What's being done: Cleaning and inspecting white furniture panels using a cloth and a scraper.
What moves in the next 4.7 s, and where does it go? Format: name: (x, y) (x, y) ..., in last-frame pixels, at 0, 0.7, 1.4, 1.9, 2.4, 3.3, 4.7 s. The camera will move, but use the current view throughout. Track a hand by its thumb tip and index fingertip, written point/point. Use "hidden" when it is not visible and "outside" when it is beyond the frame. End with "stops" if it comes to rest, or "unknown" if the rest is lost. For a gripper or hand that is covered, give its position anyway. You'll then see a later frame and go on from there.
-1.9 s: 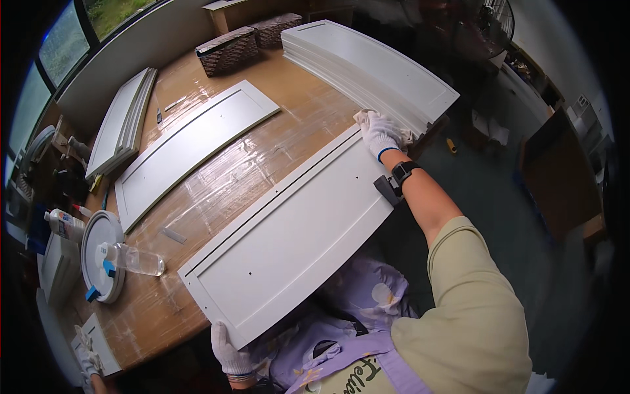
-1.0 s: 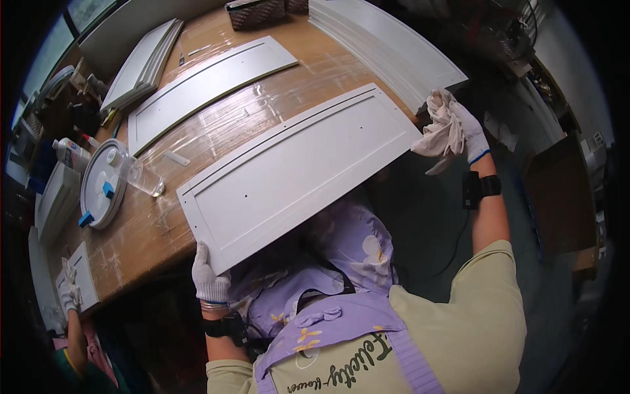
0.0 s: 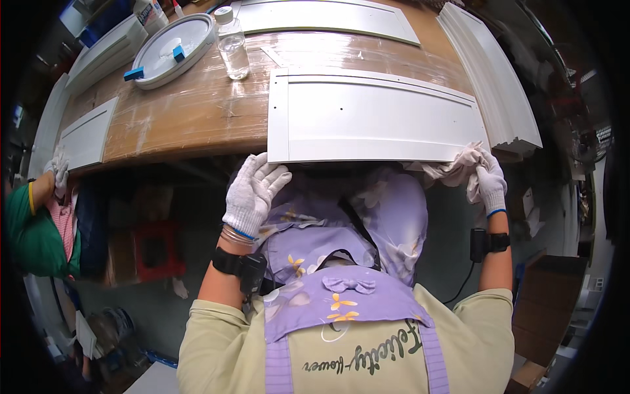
white furniture panel: (384, 115) (383, 119) (388, 117) (393, 118) (393, 118) (398, 120) (401, 124)
beige cloth: (461, 167) (436, 136) (436, 138) (437, 138) (435, 137) (439, 140) (471, 184)
left hand: (248, 156)/(267, 154) (333, 154)/(336, 150) (333, 152)/(343, 148) (330, 155)/(340, 151) (370, 162)/(379, 159) (375, 157)/(383, 152) (260, 177)/(262, 141)
right hand: (474, 164)/(474, 148) (426, 113)/(432, 100) (426, 114)/(432, 101) (426, 113)/(434, 101) (424, 116)/(429, 101) (423, 119)/(429, 103) (495, 169)/(499, 165)

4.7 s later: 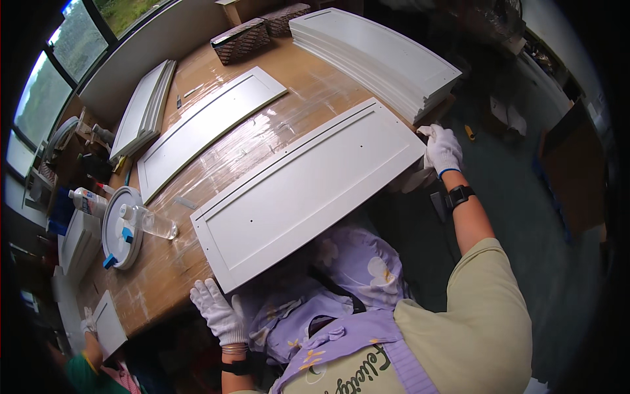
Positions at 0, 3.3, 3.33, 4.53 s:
white furniture panel: (305, 187) (267, 237) (266, 239) (227, 296)
beige cloth: (419, 169) (398, 99) (397, 102) (374, 223)
left hand: (234, 296)/(214, 276) (170, 308)/(175, 292) (168, 313)/(172, 298) (153, 366)/(148, 345)
right hand: (431, 137)/(433, 129) (369, 104)/(360, 95) (368, 109)/(360, 100) (379, 167)/(363, 161)

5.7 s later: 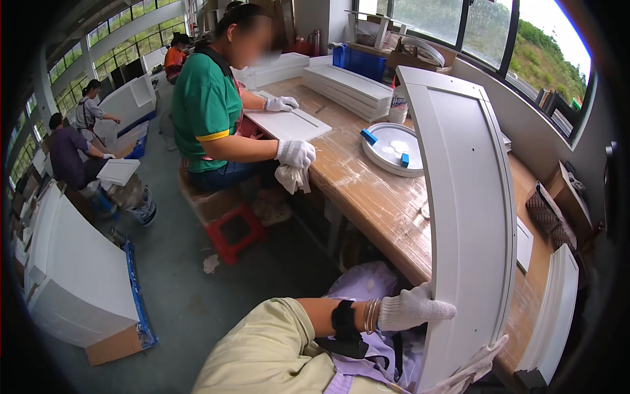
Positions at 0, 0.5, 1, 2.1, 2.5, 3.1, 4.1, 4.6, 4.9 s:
white furniture panel: (471, 212) (472, 206) (410, 206) (486, 196) (542, 205) hidden (574, 309) (569, 316) (564, 318)
beige cloth: (472, 369) (475, 362) (506, 327) (520, 309) stops
left hand: (451, 312)/(460, 293) (438, 304)/(447, 285) (373, 281)/(374, 268) (459, 283)/(468, 261) (501, 322)/(504, 263) (439, 290)/(457, 266) (427, 278)/(437, 263) stops
right hand: (497, 354)/(500, 338) (498, 354)/(499, 337) (529, 331)/(530, 318) unknown

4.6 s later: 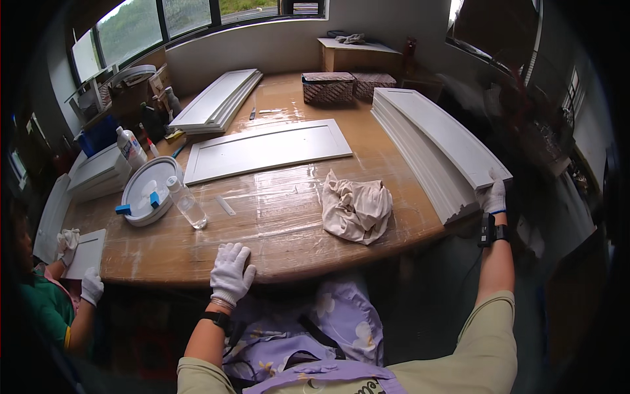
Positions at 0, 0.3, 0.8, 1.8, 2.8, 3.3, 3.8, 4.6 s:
white furniture panel: (445, 131) (442, 135) (441, 140) (416, 134) (433, 130) stops
beige cloth: (355, 208) (355, 208) (355, 208) (355, 208) (336, 213) (361, 176) (335, 161) (352, 169)
left hand: (253, 269)/(247, 251) (249, 268)/(243, 250) (250, 266)/(244, 248) (252, 267)/(243, 251) (221, 250)/(231, 246) (159, 209)/(167, 205) (189, 179)/(190, 181) (190, 181)/(191, 191)
right hand: (489, 168)/(484, 167) (491, 172)/(486, 171) (492, 183)/(491, 193) (453, 180)/(467, 183) (345, 201)/(359, 178) (378, 157)/(378, 159) (352, 145)/(355, 148) (366, 148)/(373, 154)

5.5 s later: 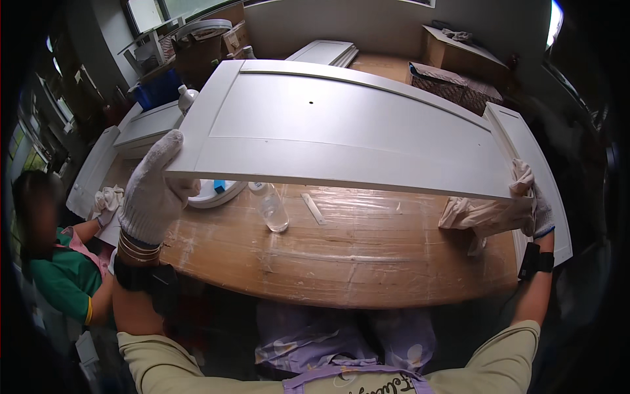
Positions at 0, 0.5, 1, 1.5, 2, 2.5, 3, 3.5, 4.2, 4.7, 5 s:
white furniture panel: (359, 128) (384, 295) (371, 292) (371, 286) (376, 271) (377, 274) (376, 277) (364, 280) (367, 270) (371, 272) (377, 262)
beige cloth: (489, 212) (525, 282) (487, 294) (485, 294) (484, 290) (484, 290) (485, 289) (488, 279) (480, 288) stops
clear plastic bottle: (270, 207) (270, 207) (270, 207) (270, 207) (270, 207) (267, 175) (267, 166) stops
left hand: (173, 145)/(188, 136) (222, 345)/(239, 312) (253, 307)/(261, 300) (254, 299)/(261, 296) (265, 245)/(234, 217) (286, 182)/(260, 164) (284, 174)/(257, 155) (251, 281)/(232, 263) (255, 286)/(248, 285) (269, 274)/(259, 263) (324, 228)/(316, 216)
right hand: (537, 180)/(526, 176) (540, 261)/(530, 254) (502, 276)/(491, 275) (500, 280)/(491, 278) (492, 280)/(489, 273) (493, 283)/(489, 278) (493, 284)/(491, 277) (492, 275)/(488, 270) (491, 279)/(487, 273) stops

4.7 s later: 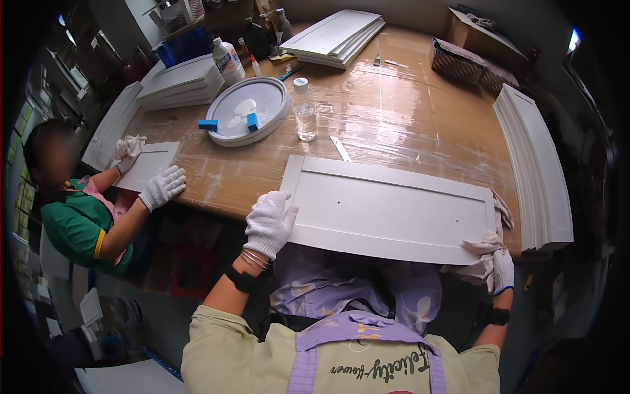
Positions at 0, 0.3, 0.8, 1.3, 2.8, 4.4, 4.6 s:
white furniture panel: (392, 210) (392, 215) (391, 215) (391, 213) (404, 221) stops
beige cloth: (485, 252) (484, 254) (481, 255) (482, 258) (393, 206) (497, 267) (428, 241)
left hand: (296, 209)/(286, 198) (349, 172)/(341, 162) (335, 181)/(326, 155) (285, 209)/(276, 188) stops
right hand: (497, 250)/(494, 244) (496, 252)/(494, 246) (495, 252)/(494, 249) (502, 254)/(498, 251) (430, 204)/(431, 186) (510, 234)/(516, 229) (403, 243)/(407, 219)

